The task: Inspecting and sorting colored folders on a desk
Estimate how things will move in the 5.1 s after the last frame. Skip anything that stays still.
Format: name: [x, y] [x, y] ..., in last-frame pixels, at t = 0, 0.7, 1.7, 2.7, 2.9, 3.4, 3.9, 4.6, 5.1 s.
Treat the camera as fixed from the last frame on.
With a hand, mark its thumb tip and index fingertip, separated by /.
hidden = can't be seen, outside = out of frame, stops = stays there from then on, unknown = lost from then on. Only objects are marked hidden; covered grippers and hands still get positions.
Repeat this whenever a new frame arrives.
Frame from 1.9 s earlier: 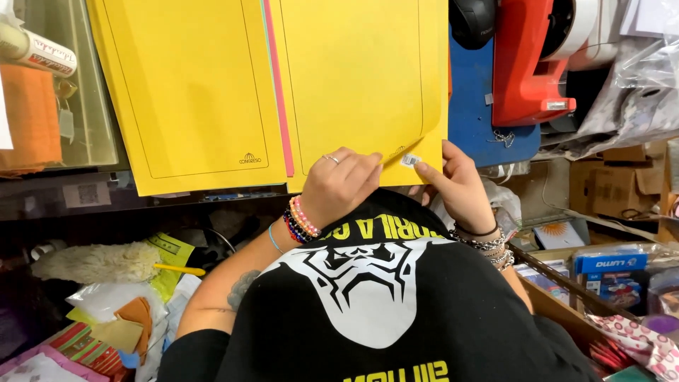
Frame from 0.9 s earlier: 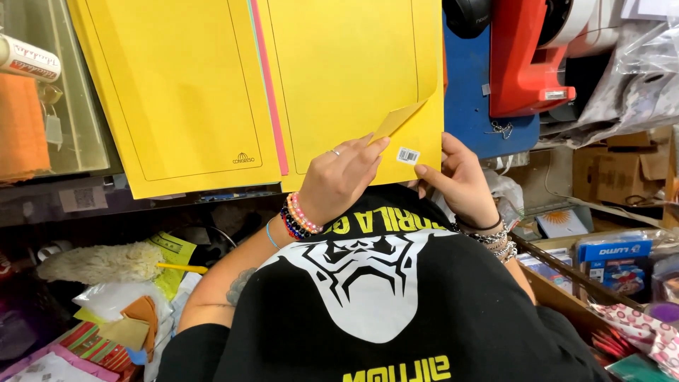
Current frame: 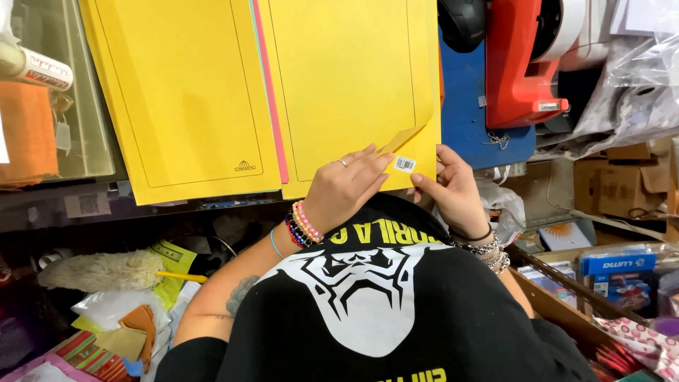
yellow Congreso folder: [352, 85] [349, 89] [348, 82] [349, 76] [349, 85] [350, 87] [348, 89] [347, 92] [348, 98]
right hand: [412, 176]/[413, 152] [409, 176]/[413, 155] [408, 165]/[412, 167] stops

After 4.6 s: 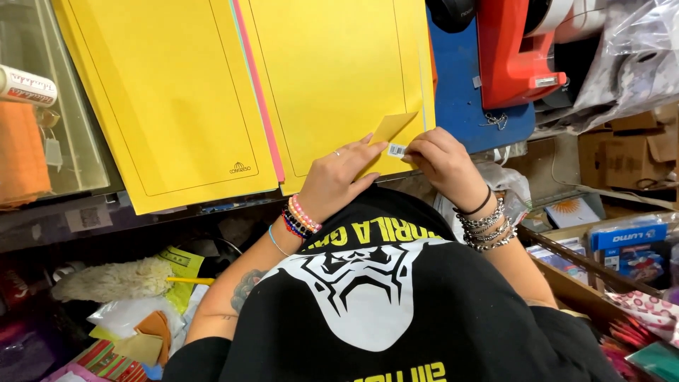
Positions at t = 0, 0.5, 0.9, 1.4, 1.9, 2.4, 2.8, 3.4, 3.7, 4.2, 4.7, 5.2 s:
yellow Congreso folder: [336, 81] [338, 86] [337, 90] [338, 93] [337, 92] [338, 94] [340, 96] [342, 98] [341, 97] [341, 96] [342, 84] [345, 69]
left hand: [377, 174]/[386, 145] [379, 175]/[384, 144] [378, 174]/[384, 146] [376, 165]/[387, 148] [375, 165]/[386, 148] [375, 164]/[387, 148] [376, 163]/[389, 147] [376, 163]/[389, 147] [376, 163]/[389, 148] [376, 163]/[388, 147] [386, 175]/[397, 154] [409, 193]/[426, 186]
right hand: [409, 150]/[408, 150] [405, 152]/[406, 151] [410, 149]/[409, 148] [407, 151]/[403, 153] [410, 148]/[406, 152] [417, 151]/[414, 149] [406, 176]/[403, 162] [406, 174]/[403, 160] [406, 178]/[403, 162] [406, 178]/[404, 161] [441, 164]/[440, 152] [449, 156]/[432, 155]

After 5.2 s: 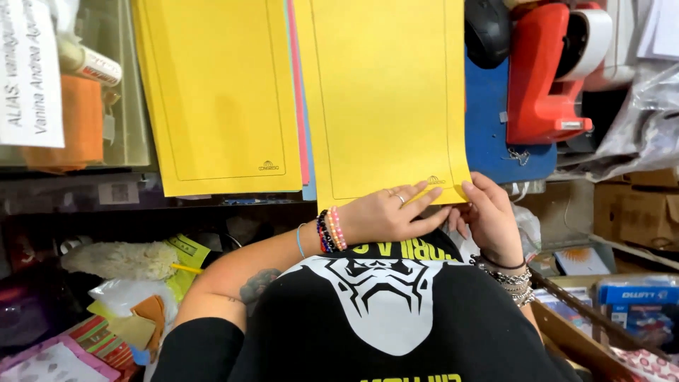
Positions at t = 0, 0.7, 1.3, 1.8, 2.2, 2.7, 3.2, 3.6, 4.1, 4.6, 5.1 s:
yellow Congreso folder: [384, 90] [271, 80] [222, 75] [222, 75] [222, 75] [222, 75] [222, 75] [222, 75] [222, 75] [222, 75] hidden
light blue Congreso folder: hidden [388, 82] [388, 82] [388, 82] [388, 82] [386, 97] [378, 92] [369, 85] [382, 92] [430, 67] [233, 67]
left hand: [428, 214]/[445, 209] [279, 178]/[292, 155] [255, 198]/[240, 161] [388, 198]/[394, 139] [394, 197]/[385, 146] [382, 192]/[380, 149] [387, 198]/[395, 175] [391, 203]/[391, 162] [410, 196]/[431, 195] [375, 203]/[365, 163] [271, 172]/[274, 149]
right hand: [470, 185]/[453, 181] [398, 177]/[385, 149] [470, 180]/[455, 171] [484, 189]/[463, 181] [485, 189]/[466, 180] [462, 185]/[451, 167] [475, 183]/[454, 156] [483, 176]/[455, 167] [484, 172]/[464, 174] [472, 168]/[476, 140] [364, 165]/[351, 140]

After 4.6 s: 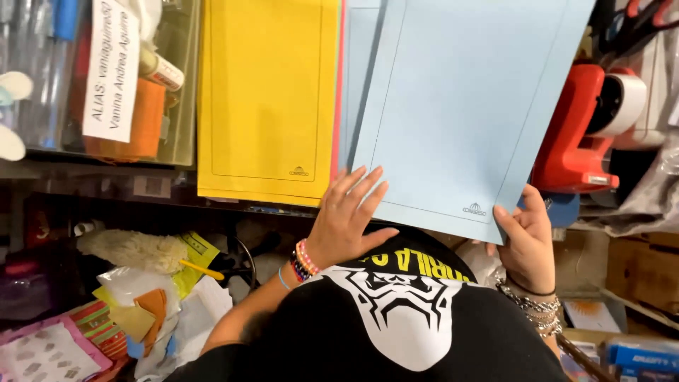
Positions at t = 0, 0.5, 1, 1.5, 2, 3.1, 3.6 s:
light blue Congreso folder: [467, 108] [280, 85] [264, 93] [264, 93] [264, 93] hidden hidden
light blue Congreso folder: [358, 80] [358, 80] [358, 80] [414, 111] [388, 107] [270, 123] [270, 123]
left hand: [402, 228]/[398, 190] [303, 186]/[310, 165] [349, 200]/[352, 172] [374, 220]/[382, 174] [339, 195]/[355, 180] [291, 203]/[281, 155] [376, 221]/[367, 176]
right hand: [497, 208]/[504, 182] [395, 191]/[385, 166] [497, 204]/[490, 180] [473, 197]/[466, 183] [453, 192]/[450, 172] [449, 221]/[494, 175] [474, 218]/[489, 189]

